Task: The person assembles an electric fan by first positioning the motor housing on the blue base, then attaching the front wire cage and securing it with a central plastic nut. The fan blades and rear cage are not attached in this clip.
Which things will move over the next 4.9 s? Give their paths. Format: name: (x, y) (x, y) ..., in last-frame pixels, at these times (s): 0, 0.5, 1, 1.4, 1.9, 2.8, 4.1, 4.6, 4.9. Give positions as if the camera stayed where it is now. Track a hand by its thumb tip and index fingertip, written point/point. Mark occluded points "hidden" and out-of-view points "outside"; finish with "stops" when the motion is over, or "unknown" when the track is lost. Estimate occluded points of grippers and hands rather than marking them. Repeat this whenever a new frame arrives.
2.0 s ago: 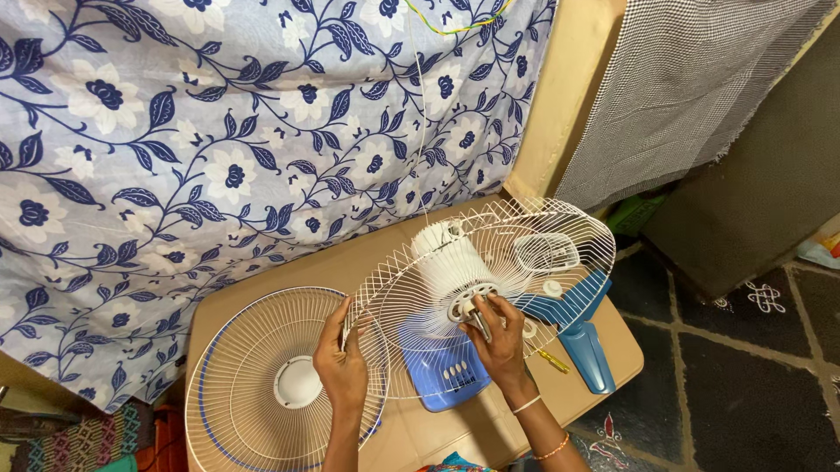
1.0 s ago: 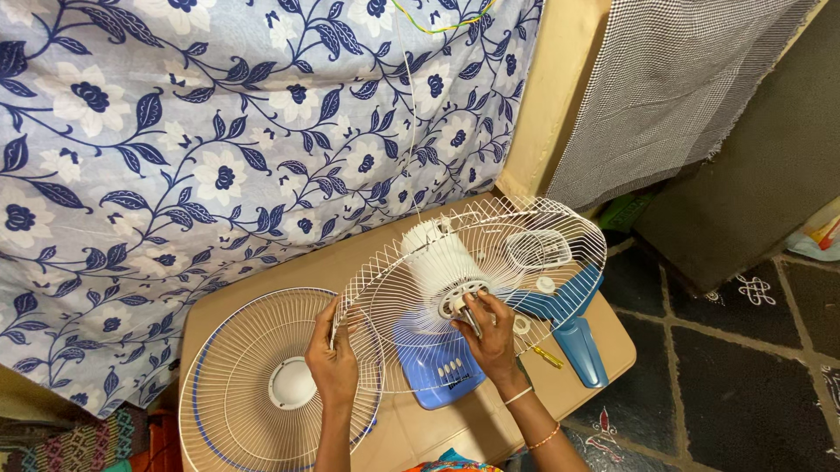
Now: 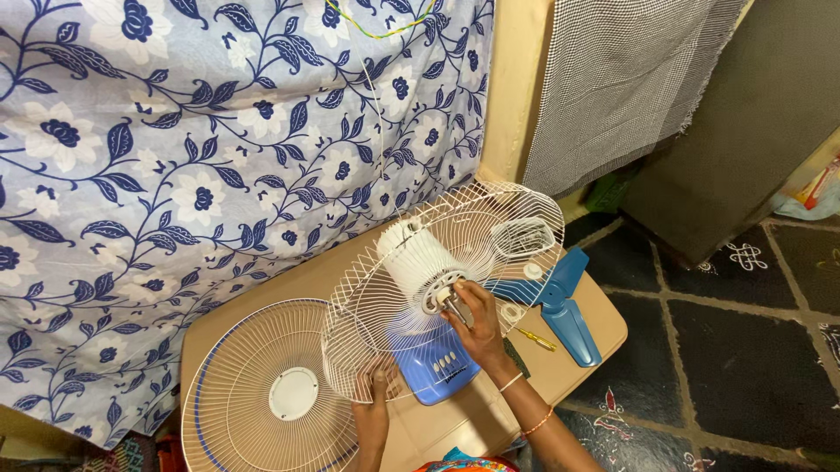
white plastic ring nut: (512, 312) (512, 312) (512, 312) (512, 312) (512, 312) (512, 312) hidden (521, 314) (535, 309)
left hand: (380, 375)/(383, 369) (362, 362)/(365, 357) (367, 360)/(369, 354) (369, 361)/(374, 356) (372, 362)/(376, 358) (442, 311)/(460, 307) (446, 300)/(462, 295) stops
right hand: (446, 315)/(458, 286) (441, 313)/(457, 284) (437, 312)/(459, 279) (435, 312)/(456, 278) (432, 314)/(456, 280) (463, 302)/(460, 280) (528, 314)/(513, 299) (533, 318)/(517, 305) (540, 312)/(535, 296)

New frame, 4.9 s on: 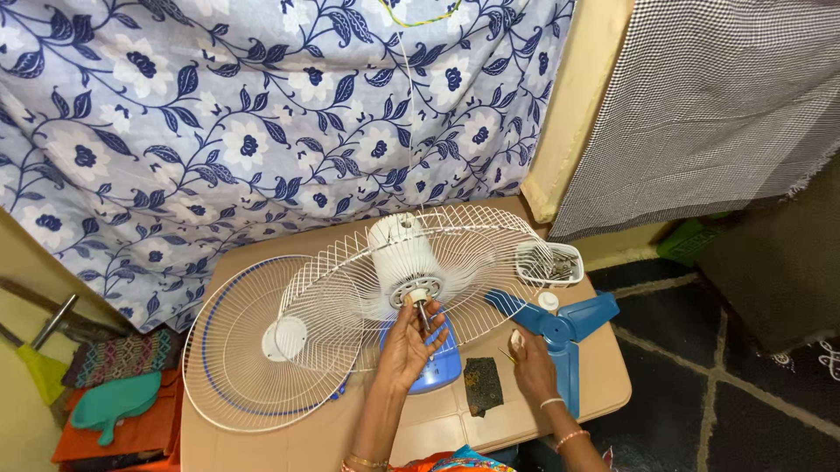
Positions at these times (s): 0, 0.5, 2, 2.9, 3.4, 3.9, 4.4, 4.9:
white plastic ring nut: (517, 341) (473, 355) hidden hidden hidden hidden hidden hidden
left hand: (407, 303)/(427, 302) (409, 304)/(434, 305) (390, 332)/(385, 317) (298, 330)/(244, 306) (344, 274)/(355, 238) (389, 316)/(397, 294) (388, 312)/(404, 294) (395, 312)/(398, 289)
right hand: (518, 346)/(519, 328) (466, 374)/(484, 341) (398, 318)/(420, 295) (396, 313)/(420, 294) (396, 314)/(420, 294) (401, 314)/(422, 294) (398, 318)/(418, 296) (394, 318)/(419, 298)

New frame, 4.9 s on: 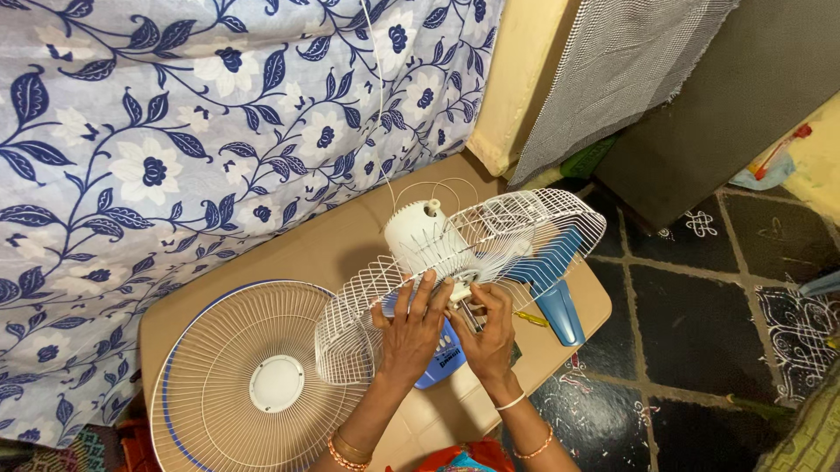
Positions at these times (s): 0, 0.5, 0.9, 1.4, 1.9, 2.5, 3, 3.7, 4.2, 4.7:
left hand: (442, 306)/(447, 282) (443, 312)/(455, 294) (440, 310)/(451, 297) (435, 322)/(442, 306) (449, 315)/(453, 287) (454, 314)/(442, 303) (448, 317)/(442, 311) (438, 318)/(447, 296) (455, 319)/(456, 297) (442, 317)/(440, 308)
right hand: (449, 313)/(475, 283) (451, 312)/(477, 283) (459, 311)/(475, 283) (472, 306)/(475, 296) (478, 302)/(473, 291) (478, 299)/(485, 284) (466, 317)/(475, 293) (466, 322)/(477, 300) (476, 305)/(483, 287) (475, 307)/(478, 292)

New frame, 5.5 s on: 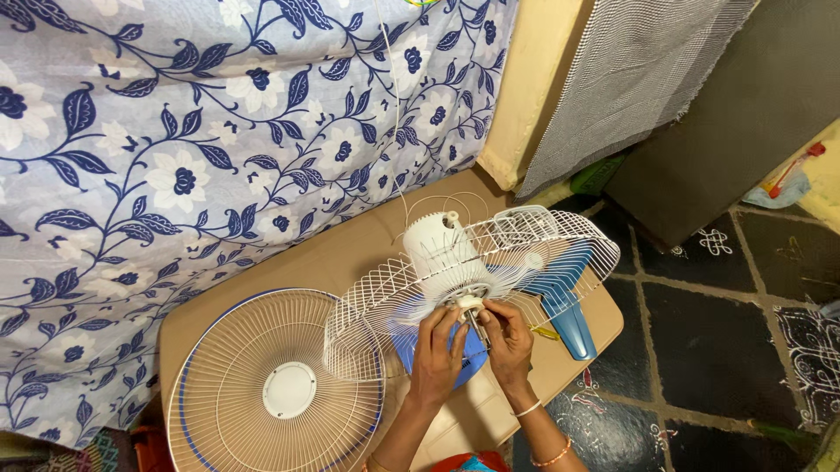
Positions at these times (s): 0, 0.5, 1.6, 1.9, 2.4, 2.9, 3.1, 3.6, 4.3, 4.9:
white wire fan cage: (469, 288) (473, 286) (482, 284) (485, 286) (483, 279) (477, 281) stops
white plastic ring nut: (470, 307) (469, 303) (482, 301) (482, 298) (484, 293) (476, 295) (473, 295) (476, 298) (475, 294) (481, 299)
left hand: (463, 327)/(457, 307) (451, 321)/(446, 309) (496, 311)/(482, 297) (490, 323)/(494, 297) (505, 291)/(465, 296) (486, 313)/(487, 292) (478, 325)/(490, 294) (501, 292)/(454, 301) (486, 314)/(490, 293) (503, 294)/(461, 301)
right hand: (484, 315)/(486, 303) (484, 318)/(486, 311) (516, 315)/(508, 290) (516, 322)/(506, 295) (518, 325)/(504, 297) stops

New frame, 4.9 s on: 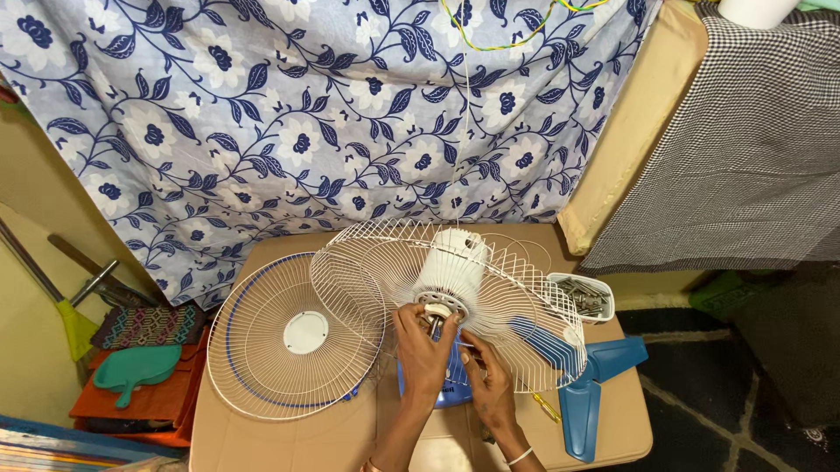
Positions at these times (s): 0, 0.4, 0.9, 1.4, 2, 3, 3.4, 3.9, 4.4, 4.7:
left hand: (456, 316)/(422, 306) (445, 331)/(444, 309) (448, 331)/(434, 307) (450, 324)/(429, 305) (451, 319)/(429, 304) (454, 315)/(429, 299) (454, 317)/(429, 303) (427, 312)/(427, 303) (413, 341)/(414, 318) (266, 317)/(277, 312)
right hand: (463, 356)/(466, 331) (462, 355)/(463, 331) (465, 355)/(467, 330) (511, 374)/(531, 362) (566, 343)/(575, 319) (564, 331)/(577, 307) (551, 357)/(593, 356) (453, 344)/(462, 317) (430, 333)/(454, 311) (429, 336)/(452, 317)

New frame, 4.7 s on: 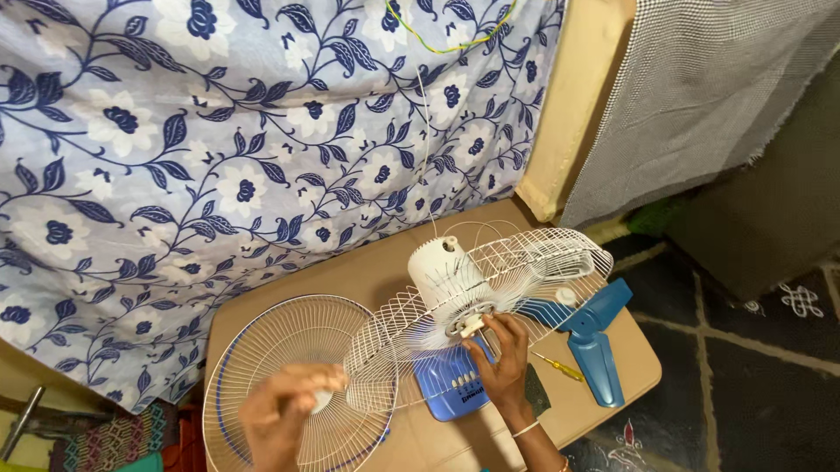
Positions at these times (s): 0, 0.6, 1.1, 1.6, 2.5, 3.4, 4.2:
white wire fan cage: (475, 312) (478, 316) (491, 313) stops
white plastic ring nut: (471, 325) (477, 324) (492, 324) stops
white fan motor on blue base: (449, 281) (462, 287) (467, 291) stops
left hand: (312, 390)/(322, 380) (476, 260)/(484, 246) (477, 251)/(472, 253) (479, 251)/(476, 253) (476, 252)/(473, 253) stops
right hand: (468, 342)/(489, 318) (463, 333)/(492, 315) (476, 330)/(502, 311) (473, 336)/(489, 317) (502, 311)/(512, 311) (476, 334)/(487, 317) (472, 335)/(482, 316)

